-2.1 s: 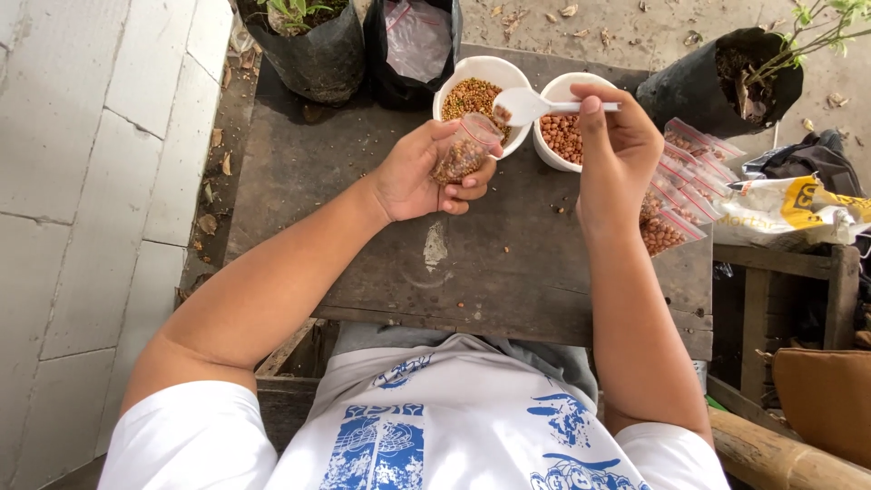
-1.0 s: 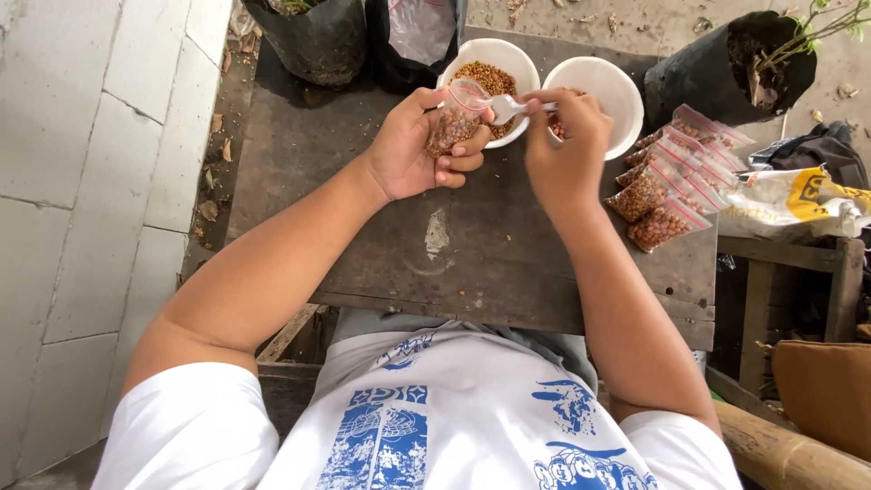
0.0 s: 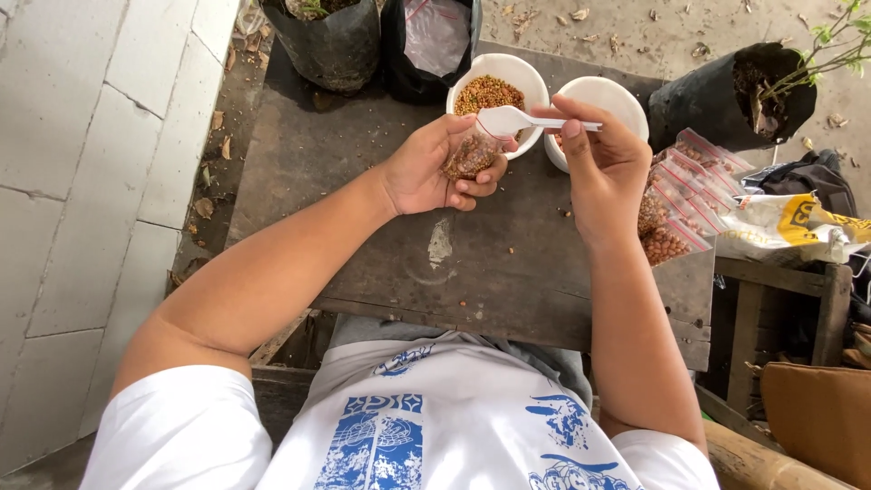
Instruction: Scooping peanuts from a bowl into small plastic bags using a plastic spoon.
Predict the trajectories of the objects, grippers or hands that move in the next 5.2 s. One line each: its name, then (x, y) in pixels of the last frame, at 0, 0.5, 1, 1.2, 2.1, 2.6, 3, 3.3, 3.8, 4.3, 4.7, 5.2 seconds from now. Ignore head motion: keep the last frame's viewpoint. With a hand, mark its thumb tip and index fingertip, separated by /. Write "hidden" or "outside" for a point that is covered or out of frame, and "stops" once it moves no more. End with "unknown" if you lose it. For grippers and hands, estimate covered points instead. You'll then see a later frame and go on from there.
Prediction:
white plastic spoon: (528, 121) (554, 105) (549, 114) (554, 108) (556, 95) (519, 125) stops
small zip bag filled with peanuts and seeds: (472, 152) (469, 132) (471, 134) (472, 138) (474, 144) (486, 157) (496, 162) (492, 161) (490, 161) (489, 158) (486, 157) (487, 150)
left hand: (468, 113)/(511, 149) (458, 105)/(507, 133) (458, 107)/(505, 135) (460, 110)/(506, 139) (467, 109)/(490, 153) (494, 143)/(495, 164) (500, 155)/(520, 142) (501, 153)/(516, 151) (507, 148)/(515, 150) (504, 143)/(516, 143) (502, 143)/(509, 144) (496, 130)/(505, 138)
right hand: (564, 118)/(552, 96) (569, 110)/(568, 96) (570, 109)/(558, 109) (587, 102)/(569, 100) (584, 106)/(574, 93) (505, 162)/(503, 141) (510, 154)/(503, 156) (504, 155)/(499, 156) (503, 155)/(510, 158) (507, 154)/(511, 158) (503, 157)/(507, 156) (506, 144)/(527, 134)

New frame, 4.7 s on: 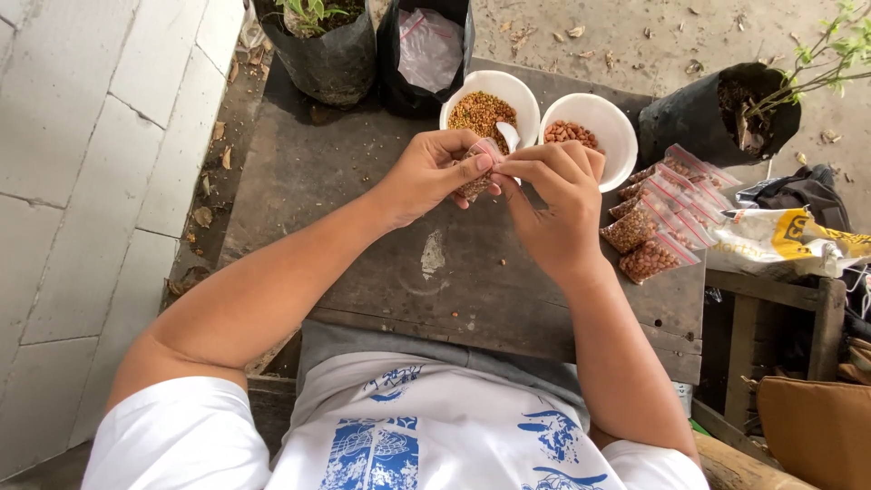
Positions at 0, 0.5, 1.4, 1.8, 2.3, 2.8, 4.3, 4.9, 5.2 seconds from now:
small zip bag filled with peanuts and seeds: (476, 170) (478, 164) (489, 161) (493, 158) (487, 173) (495, 178) (618, 241) stops
left hand: (493, 157)/(500, 158) (486, 145)/(495, 152) (483, 141)/(489, 140) (481, 145)/(482, 143) (484, 155)/(480, 158) (494, 159)/(490, 161) (551, 257)/(552, 249) (601, 256)/(611, 220) (584, 195)/(576, 185)
right hand: (493, 170)/(497, 170) (495, 158)/(516, 149) (511, 151)/(516, 152) (522, 148)/(524, 156) (502, 160)/(511, 164) (505, 164)/(514, 163) (642, 240)/(638, 243) (590, 293)/(592, 292) (485, 350)/(487, 348)

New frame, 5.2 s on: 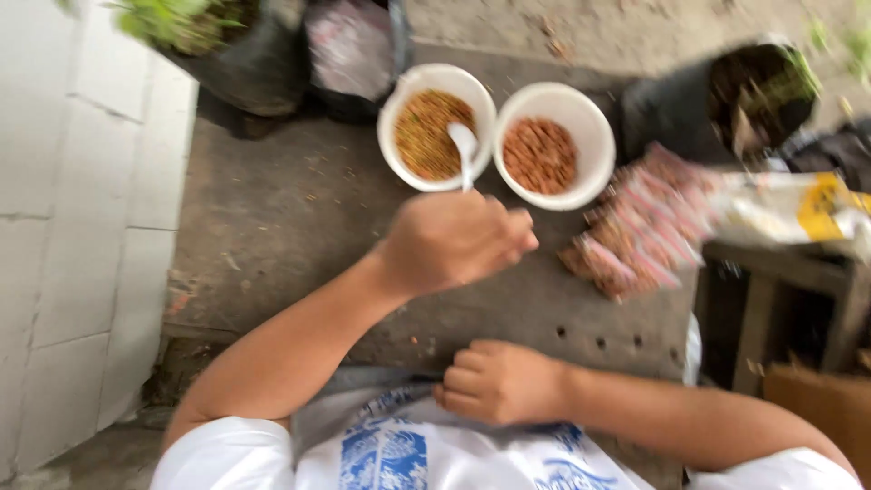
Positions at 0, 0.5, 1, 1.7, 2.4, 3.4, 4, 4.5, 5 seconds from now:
empty clear zip bag: hidden hidden hidden hidden (452, 252) (450, 253) (439, 271) (429, 285) (413, 297)
left hand: (531, 245)/(526, 227) (378, 80)/(349, 43) (357, 64)/(363, 34) (343, 55)/(358, 37) (464, 272)/(454, 244) (453, 257)/(439, 257) (458, 266)/(461, 246) (447, 298)/(422, 277) (450, 260)/(421, 264)
right hand: (438, 398)/(442, 392) (437, 397)/(428, 385) (426, 368)/(417, 360) (438, 255)/(426, 257) (473, 246)/(482, 215) (451, 258)/(457, 257) (460, 235)/(467, 239) (423, 274)/(457, 257) (454, 288)/(451, 291)

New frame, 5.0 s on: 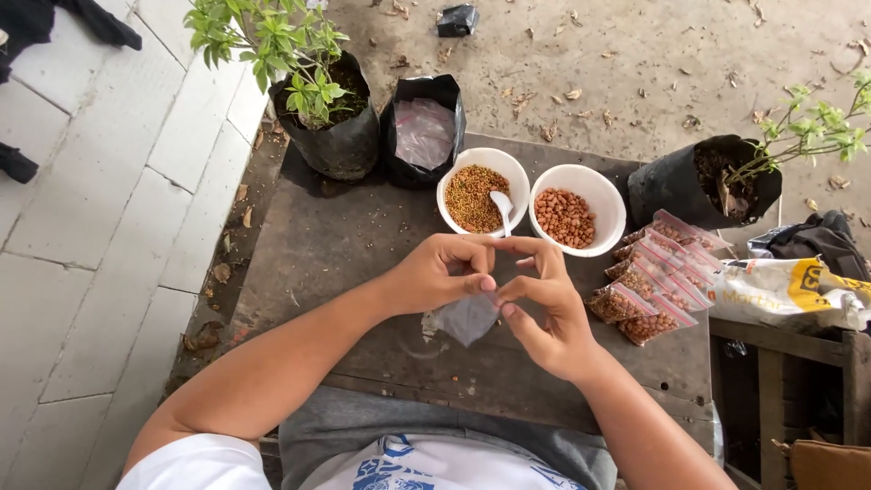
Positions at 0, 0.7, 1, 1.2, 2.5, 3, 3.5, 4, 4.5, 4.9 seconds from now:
empty clear zip bag: (467, 316) (470, 290) (468, 286) (468, 287) (474, 306) stops
left hand: (500, 283)/(472, 289) (476, 259)/(513, 290) (479, 249)/(505, 303) (484, 255)/(505, 305) (469, 303)/(497, 318) (471, 305)/(501, 318) (468, 307)/(496, 320) stops
right hand: (504, 306)/(499, 312) (498, 302)/(500, 302) (498, 302)/(496, 300) (499, 303)/(496, 300) (499, 254)/(497, 245) (512, 247)/(501, 242) (516, 238)/(512, 229) (513, 234)/(509, 227) (502, 232)/(499, 222) (505, 234)/(498, 222)

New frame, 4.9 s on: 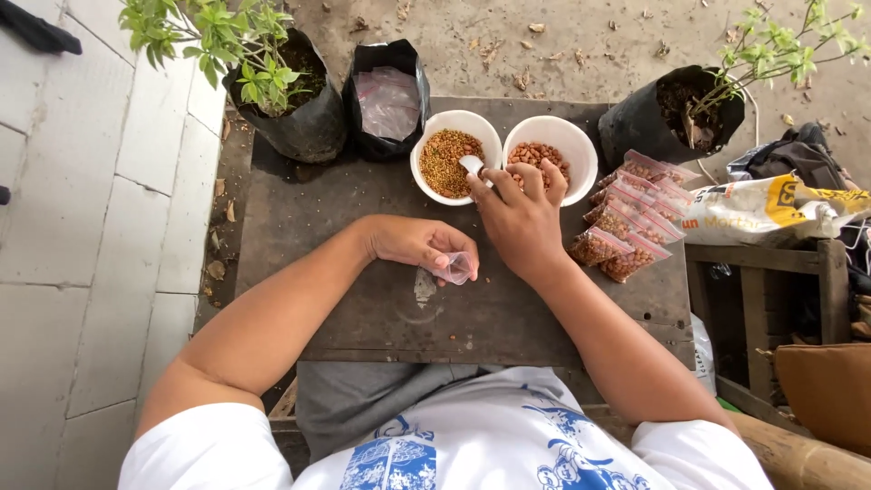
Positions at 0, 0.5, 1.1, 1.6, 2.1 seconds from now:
white plastic spoon: (478, 170) (476, 168) (484, 167) (552, 161) (578, 153)
empty clear zip bag: (455, 268) (454, 267) (451, 257) (507, 216) (510, 214)
left hand: (449, 268)/(479, 271) (450, 266)/(479, 273) (449, 248)/(474, 268) (509, 194)/(536, 224) (513, 188)/(538, 223)
right hand: (478, 190)/(471, 180) (479, 193)/(470, 179) (490, 192)/(483, 179) (557, 155)/(552, 155) (600, 141)/(592, 144)

